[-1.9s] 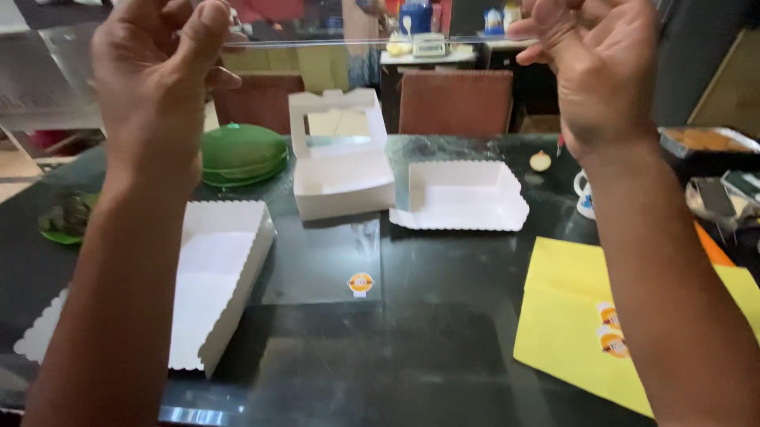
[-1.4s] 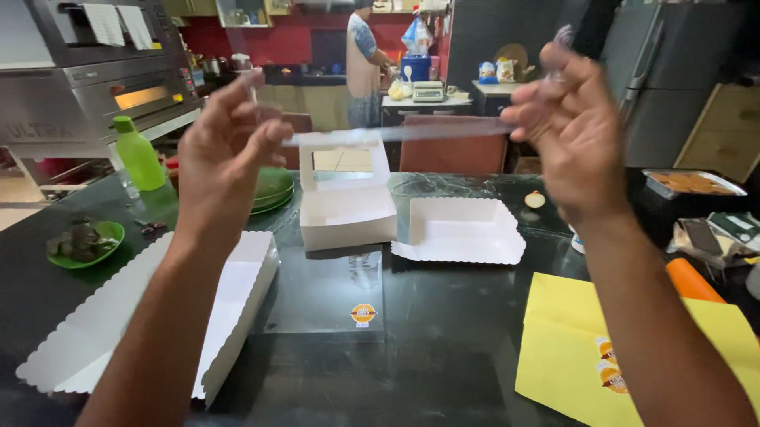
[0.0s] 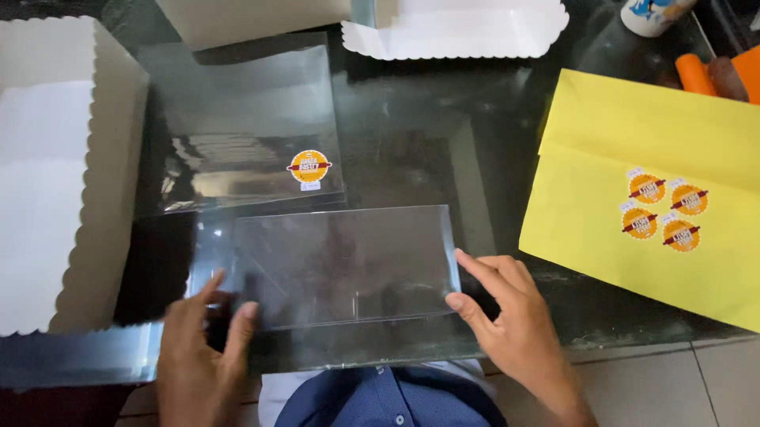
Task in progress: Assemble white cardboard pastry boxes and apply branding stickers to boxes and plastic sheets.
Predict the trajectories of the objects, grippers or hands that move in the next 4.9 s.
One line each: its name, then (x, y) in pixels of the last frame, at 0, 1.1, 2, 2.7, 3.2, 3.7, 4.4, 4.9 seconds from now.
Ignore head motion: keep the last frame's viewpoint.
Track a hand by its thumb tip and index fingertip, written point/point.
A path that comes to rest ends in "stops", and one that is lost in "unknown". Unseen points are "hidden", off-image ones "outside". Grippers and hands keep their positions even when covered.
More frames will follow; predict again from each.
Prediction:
narrow clear plastic sheet: (344, 266) (288, 247) stops
yellow sticker backing sheet: (659, 190) (659, 190) (672, 217) (659, 219) (635, 229) (615, 225) (656, 175) (610, 196)
round orange logo sticker: (682, 235) (682, 235) (700, 254) outside outside outside outside outside
left hand: (254, 309)/(227, 274) (343, 331)/(355, 317) (649, 284)/(625, 283) (662, 301)/(643, 281) (653, 317)/(626, 304) (650, 316)/(625, 309) (731, 245)/(714, 259) (718, 335)/(709, 364)
right hand: (452, 298)/(465, 251) (630, 317)/(631, 273) (739, 390)/(732, 359) (700, 289)/(708, 262) (696, 270)/(696, 259) (713, 241)/(709, 234) outside outside

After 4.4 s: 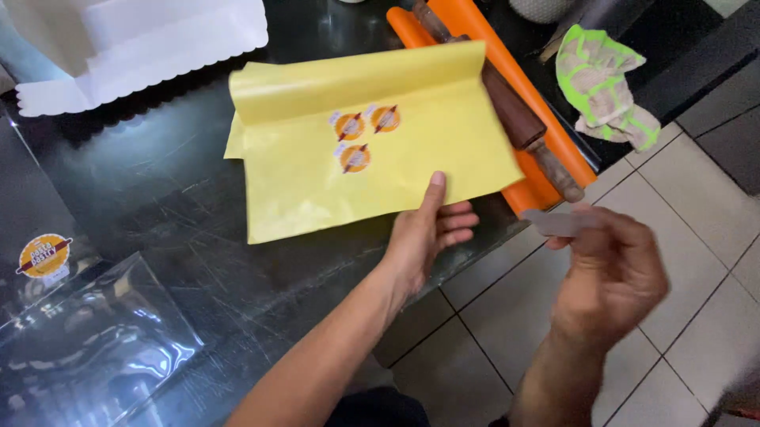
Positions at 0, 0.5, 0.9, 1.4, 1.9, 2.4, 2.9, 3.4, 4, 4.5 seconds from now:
yellow sticker backing sheet: (374, 136) (355, 166) stops
round orange logo sticker: (556, 222) (408, 323) (214, 307) (120, 371) (113, 378) (191, 326) (159, 364) (168, 358) (169, 356) (175, 354)
left hand: (432, 187)/(444, 197) (387, 306)/(402, 330) (197, 355)/(225, 339) (94, 421)/(129, 390) outside/(90, 408) outside outside outside/(103, 420) outside/(112, 410) outside/(111, 411)
right hand: (591, 226)/(585, 219) (425, 314)/(411, 237) (295, 313)/(293, 275) (127, 370)/(131, 358) (133, 368)/(130, 365) (195, 313)/(202, 322) (157, 351)/(165, 357) (160, 351)/(168, 354) (152, 358)/(162, 355) (149, 357)/(159, 353)

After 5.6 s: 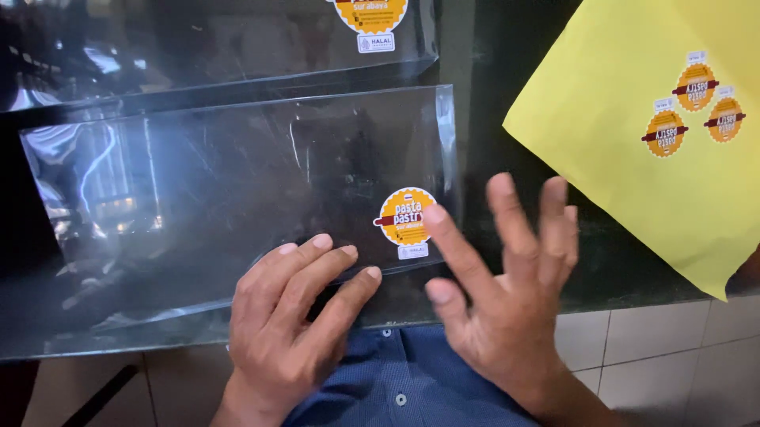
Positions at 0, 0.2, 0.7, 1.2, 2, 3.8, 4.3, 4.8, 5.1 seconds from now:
narrow clear plastic sheet: (249, 202) (249, 202) (249, 202) (249, 202) (249, 202) (309, 259) outside outside outside
wide clear plastic sheet with sticker: (214, 36) (214, 36) (214, 36) (214, 36) (214, 36) (214, 36) (214, 36) (214, 36) outside
round orange logo sticker: (408, 218) (408, 218) (408, 218) (408, 218) (408, 218) (523, 256) outside outside outside
left hand: (351, 289)/(372, 272) (353, 293)/(373, 272) (352, 294)/(373, 272) (352, 290)/(370, 271) (359, 308)/(376, 289) unknown
right hand: (430, 277)/(428, 221) (427, 277)/(428, 217) (394, 268)/(383, 211) (425, 288)/(434, 228) (418, 320)/(400, 265) (574, 248)/(562, 168) outside outside outside

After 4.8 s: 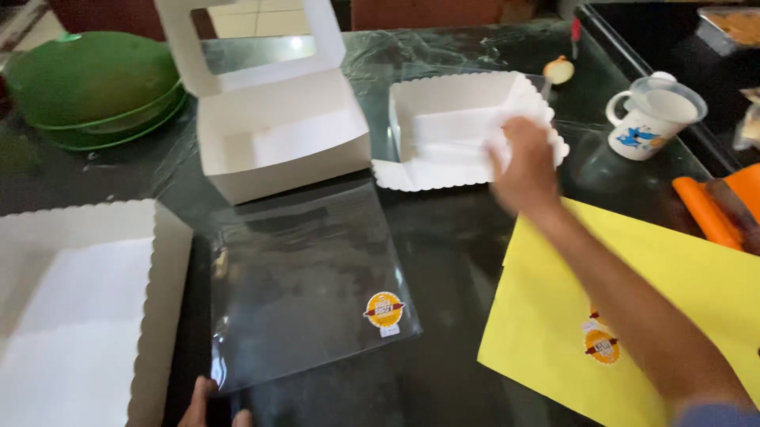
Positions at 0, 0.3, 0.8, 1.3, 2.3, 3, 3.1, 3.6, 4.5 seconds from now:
wide clear plastic sheet with sticker: (309, 282) (319, 275) (334, 267) outside (31, 262) stops
round orange logo sticker: (535, 131) (509, 147) stops
white pastry box with window lid: (279, 125) (279, 125) (279, 125) (279, 125) (243, 163) (364, 393) (364, 393) (347, 379) (381, 422)
left hand: (239, 405)/(202, 382) (263, 388)/(225, 366) outside outside outside (226, 374)/(160, 321) (232, 317)/(172, 280) (207, 359)/(208, 334) outside/(214, 399)
right hand: (490, 156)/(498, 137) (404, 301)/(406, 260) (468, 289)/(449, 223) (77, 296)/(149, 223) (289, 203)/(286, 208) (553, 301)/(604, 253) (538, 255)/(557, 210) (507, 334)/(502, 279) (500, 400)/(523, 357)

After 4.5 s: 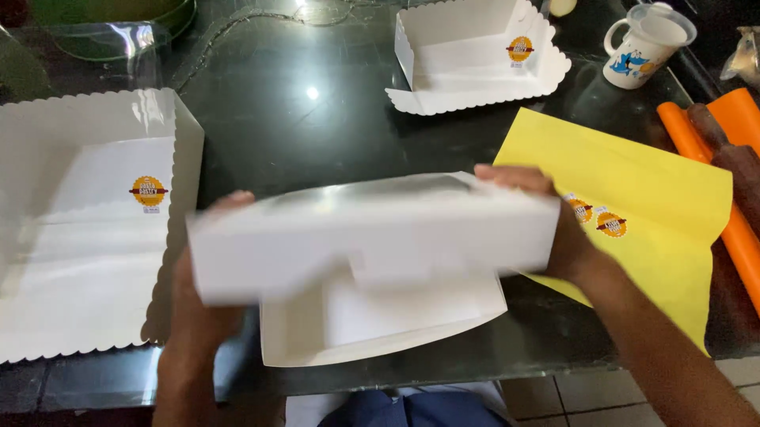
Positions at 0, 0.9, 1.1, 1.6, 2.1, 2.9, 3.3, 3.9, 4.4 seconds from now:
white pastry box with window lid: (380, 261) (352, 247) (357, 245) (360, 252) (364, 253) (394, 230) (392, 224) (394, 222) (368, 224)
left hand: (251, 249)/(242, 221) (377, 250)/(379, 240) (378, 260)/(376, 238) unknown
right hand: (481, 239)/(501, 189) (510, 172)/(457, 192) (394, 147)/(367, 157) (360, 215)/(321, 173) (356, 226)/(318, 190) (475, 313)/(512, 240) (481, 286)/(520, 250) (480, 296)/(517, 252) (470, 292)/(498, 255)

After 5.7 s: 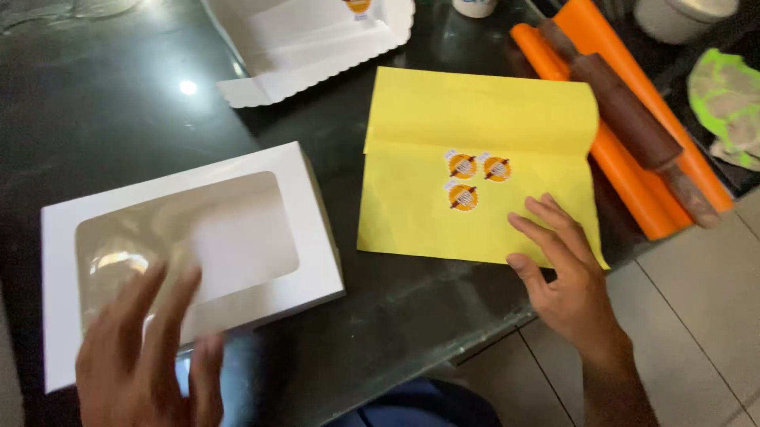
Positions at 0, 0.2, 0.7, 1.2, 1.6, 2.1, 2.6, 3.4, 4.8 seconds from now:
yellow sticker backing sheet: (477, 166) (477, 166) (477, 166) (477, 166) (477, 166) (477, 166) (477, 166) (477, 166) (509, 199)
white pastry box with window lid: (190, 255) (190, 255) (190, 255) (212, 250) (229, 250) (242, 240) (237, 235) (189, 238) (189, 238)
left hand: (220, 330)/(189, 270) (226, 160)/(224, 158) (171, 173)/(169, 164) (163, 193)/(156, 185) (161, 191)/(154, 187) (131, 175)/(125, 195) (128, 174)/(124, 193) (243, 281)/(240, 267) (501, 255)/(488, 249)
right hand: (501, 258)/(506, 218) (463, 261)/(461, 215) (318, 183)/(308, 140) (206, 185)/(210, 173) (165, 182)/(179, 177) (168, 179)/(185, 177) (258, 155)/(275, 158) (452, 198)/(454, 154) (550, 270)/(554, 235)

